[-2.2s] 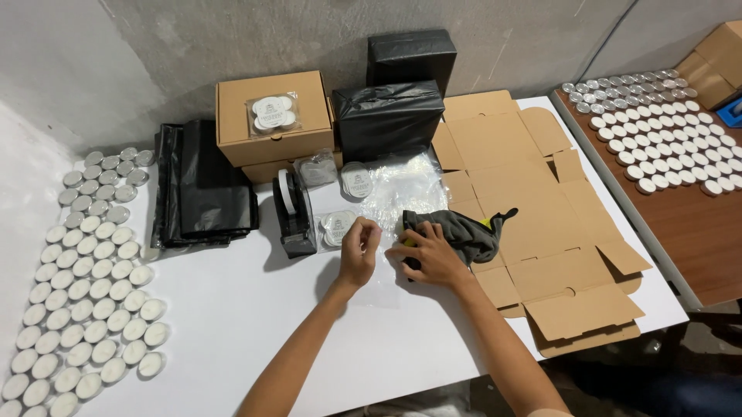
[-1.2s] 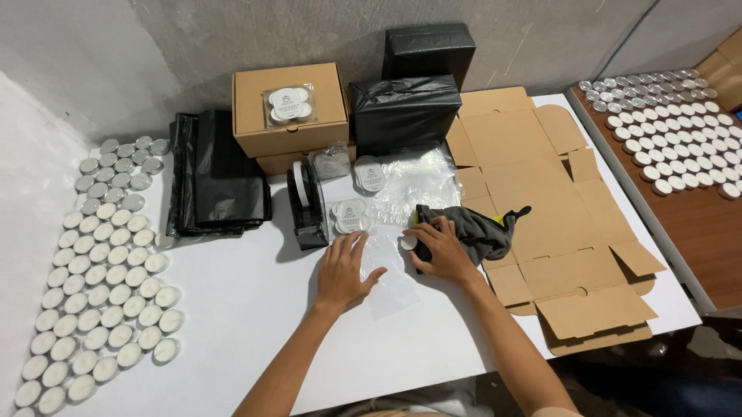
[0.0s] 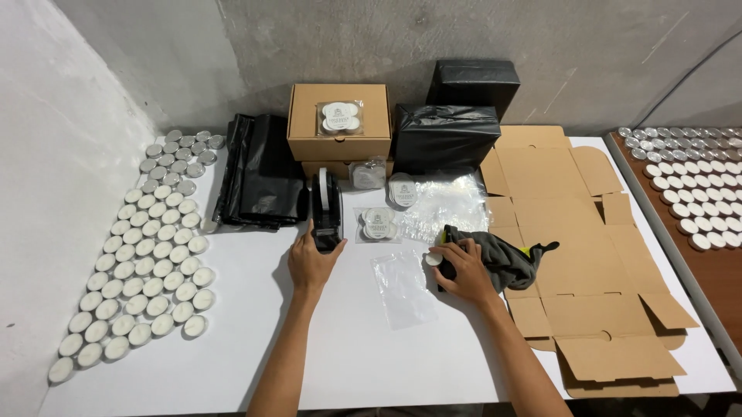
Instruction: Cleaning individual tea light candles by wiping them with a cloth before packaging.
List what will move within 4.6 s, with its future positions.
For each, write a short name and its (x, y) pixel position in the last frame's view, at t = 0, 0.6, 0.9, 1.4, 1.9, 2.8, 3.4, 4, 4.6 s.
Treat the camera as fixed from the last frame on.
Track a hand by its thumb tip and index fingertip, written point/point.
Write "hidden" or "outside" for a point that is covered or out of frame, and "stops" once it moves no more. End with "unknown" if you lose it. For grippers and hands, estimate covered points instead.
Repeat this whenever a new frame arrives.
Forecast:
small clear plastic bag: (403, 290) (403, 290) (403, 290) (402, 290) (390, 260) (379, 256) (381, 249) (379, 250) (379, 255)
white tea light candle: (434, 258) (434, 258) (433, 257) (434, 254) (416, 259) (394, 261) (392, 275) (394, 268) (391, 265)
labeled pack of tea lights: (378, 224) (378, 224) (365, 217) (359, 211) stops
left hand: (344, 242)/(311, 221) (369, 257)/(361, 244) (387, 260)/(373, 229) (417, 330)/(417, 289) (384, 267)/(385, 264) (375, 280)/(378, 269) (381, 270)/(380, 258) (378, 278)/(379, 270) (378, 286)/(377, 281)
right hand: (434, 269)/(429, 252) (433, 268)/(429, 251) (434, 268)/(429, 250) (436, 263)/(432, 242) (416, 270)/(415, 250) (398, 274)/(400, 248) (390, 287)/(388, 270) (391, 276)/(397, 275) (394, 281)/(401, 281)

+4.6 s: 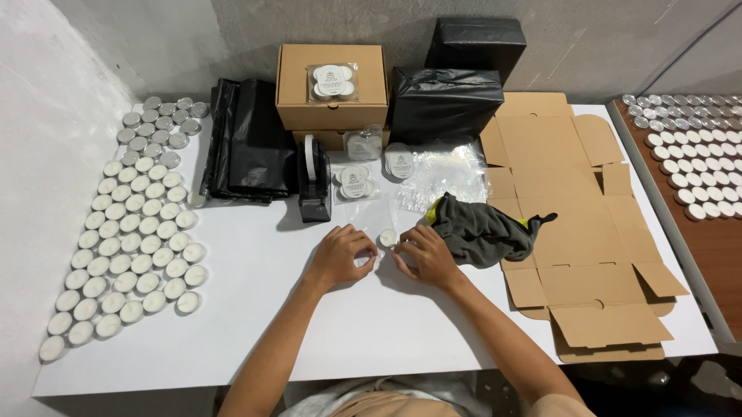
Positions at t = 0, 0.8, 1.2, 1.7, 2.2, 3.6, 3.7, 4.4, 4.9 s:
small clear plastic bag: (376, 227) (373, 231) (373, 236) (371, 239) (370, 241) (376, 243) stops
white tea light candle: (388, 237) (378, 229) (378, 229) (377, 219) (382, 223) (390, 220) stops
white tea light candle: (194, 253) (194, 253) (194, 253) (194, 253) (194, 253) (195, 249) (195, 250) (260, 235) (356, 220)
left hand: (375, 258)/(373, 253) (375, 265)/(372, 262) (370, 251)/(361, 231) (376, 265)/(362, 228) (379, 271)/(368, 226) (206, 251)/(196, 248) (207, 252)/(198, 250) (266, 244)/(265, 226) (360, 236)/(355, 208)
right hand: (391, 253)/(398, 253) (389, 249)/(390, 242) (385, 249)/(384, 241) (382, 242)/(384, 229) (374, 248)/(375, 229) (384, 248)/(391, 220) (385, 248)/(391, 220) (390, 244)/(392, 219) (436, 242)/(444, 208)

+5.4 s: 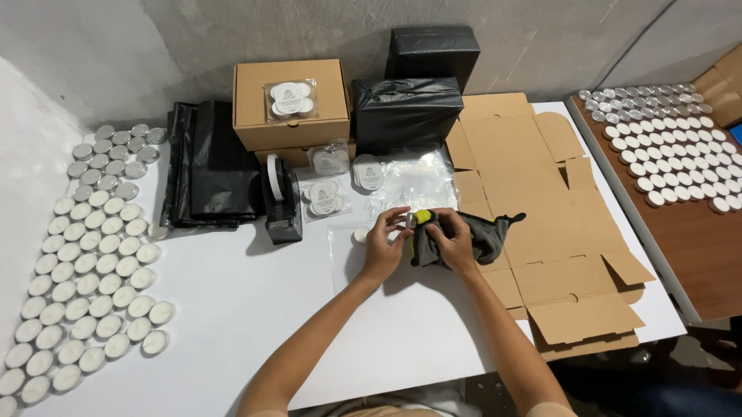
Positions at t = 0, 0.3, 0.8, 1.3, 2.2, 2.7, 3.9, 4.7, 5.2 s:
right hand: (427, 224)/(430, 215) (418, 223)/(417, 214) (419, 225)/(411, 221) (422, 224)/(414, 222) (419, 220)/(411, 216) (410, 239)/(414, 221) (409, 230)/(404, 224) (412, 221)/(407, 218) (406, 230)/(404, 226)

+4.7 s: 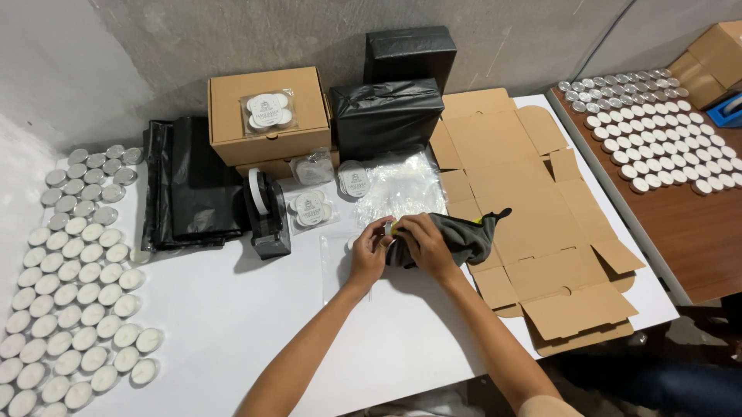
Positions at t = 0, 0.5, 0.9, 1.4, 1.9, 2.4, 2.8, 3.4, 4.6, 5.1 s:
left hand: (391, 233)/(391, 217) (389, 234)/(385, 215) (395, 237)/(392, 218) (392, 237)/(390, 219) (394, 238)/(390, 219) (401, 244)/(396, 219) (401, 240)/(397, 225) (393, 234)/(384, 218) (400, 241)/(398, 223) (398, 238)/(399, 221)
right hand: (400, 228)/(394, 225) (394, 237)/(392, 233) (402, 228)/(400, 225) (400, 231)/(395, 230) (399, 231)/(397, 230) (407, 225)/(402, 218) (405, 228)/(396, 218) (395, 245)/(396, 231) (407, 223)/(401, 221) (405, 226)/(397, 224)

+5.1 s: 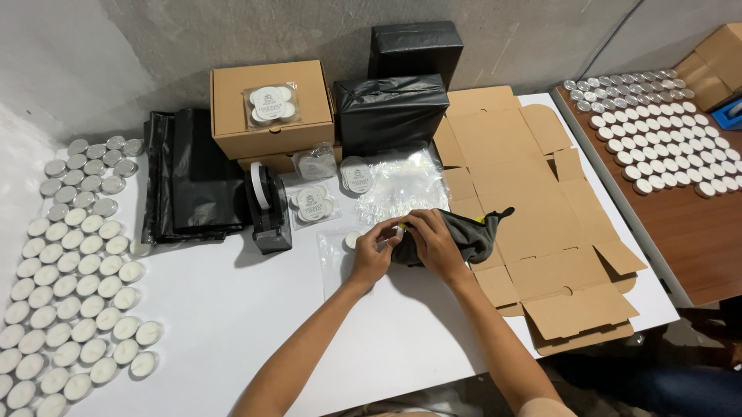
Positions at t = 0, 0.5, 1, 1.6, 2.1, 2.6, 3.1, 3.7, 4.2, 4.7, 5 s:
white tea light candle: (399, 232) (400, 230) (394, 226) (389, 224) (401, 230) (400, 229) (394, 232) (397, 226) (389, 227) (379, 259) (379, 258)
left hand: (401, 235)/(402, 218) (401, 238)/(397, 215) (396, 231)/(395, 216) (392, 230)/(387, 215) (402, 236)/(401, 219) (399, 235)/(400, 219) (396, 235)/(398, 219) (396, 232)/(398, 215) (395, 233)/(385, 207) (371, 237)/(357, 209) (353, 246)/(344, 232)
right hand: (409, 223)/(401, 221) (410, 219)/(401, 218) (404, 227)/(400, 208) (400, 239)/(401, 230) (412, 219)/(406, 213) (411, 221)/(399, 217) (408, 228)/(394, 227) (408, 223)/(407, 219) (399, 239)/(391, 212) (382, 265)/(376, 252) (381, 268)/(372, 264)

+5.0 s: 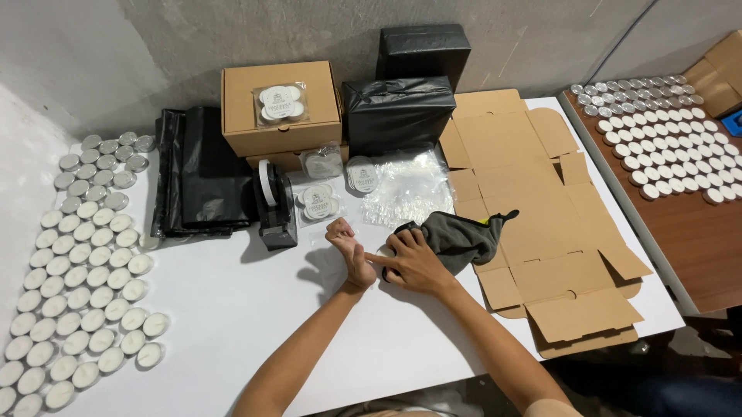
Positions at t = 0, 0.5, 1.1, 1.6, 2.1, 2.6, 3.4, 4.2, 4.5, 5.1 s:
small clear plastic bag: (339, 266) (349, 258) (344, 256) (339, 248) (332, 246) (334, 247) (339, 254) stops
white tea light candle: (384, 257) (383, 256) (382, 254) (341, 290) (340, 273) (339, 263) (319, 239) stops
left hand: (359, 244)/(350, 231) (366, 254)/(354, 248) (335, 282)/(334, 283) (334, 274)/(332, 272) (333, 271)/(331, 271) (335, 275)/(333, 274) (340, 285)/(334, 281) (338, 273)/(328, 252) (330, 275)/(325, 252) (172, 314)/(159, 301)
right hand: (385, 267)/(376, 263) (384, 264)/(373, 253) (385, 263)/(375, 242) (352, 286)/(344, 274) (354, 274)/(351, 271) (363, 266)/(361, 267) (360, 285)/(347, 279) (350, 275)/(348, 261) (361, 267)/(351, 255) (390, 248)/(397, 218)

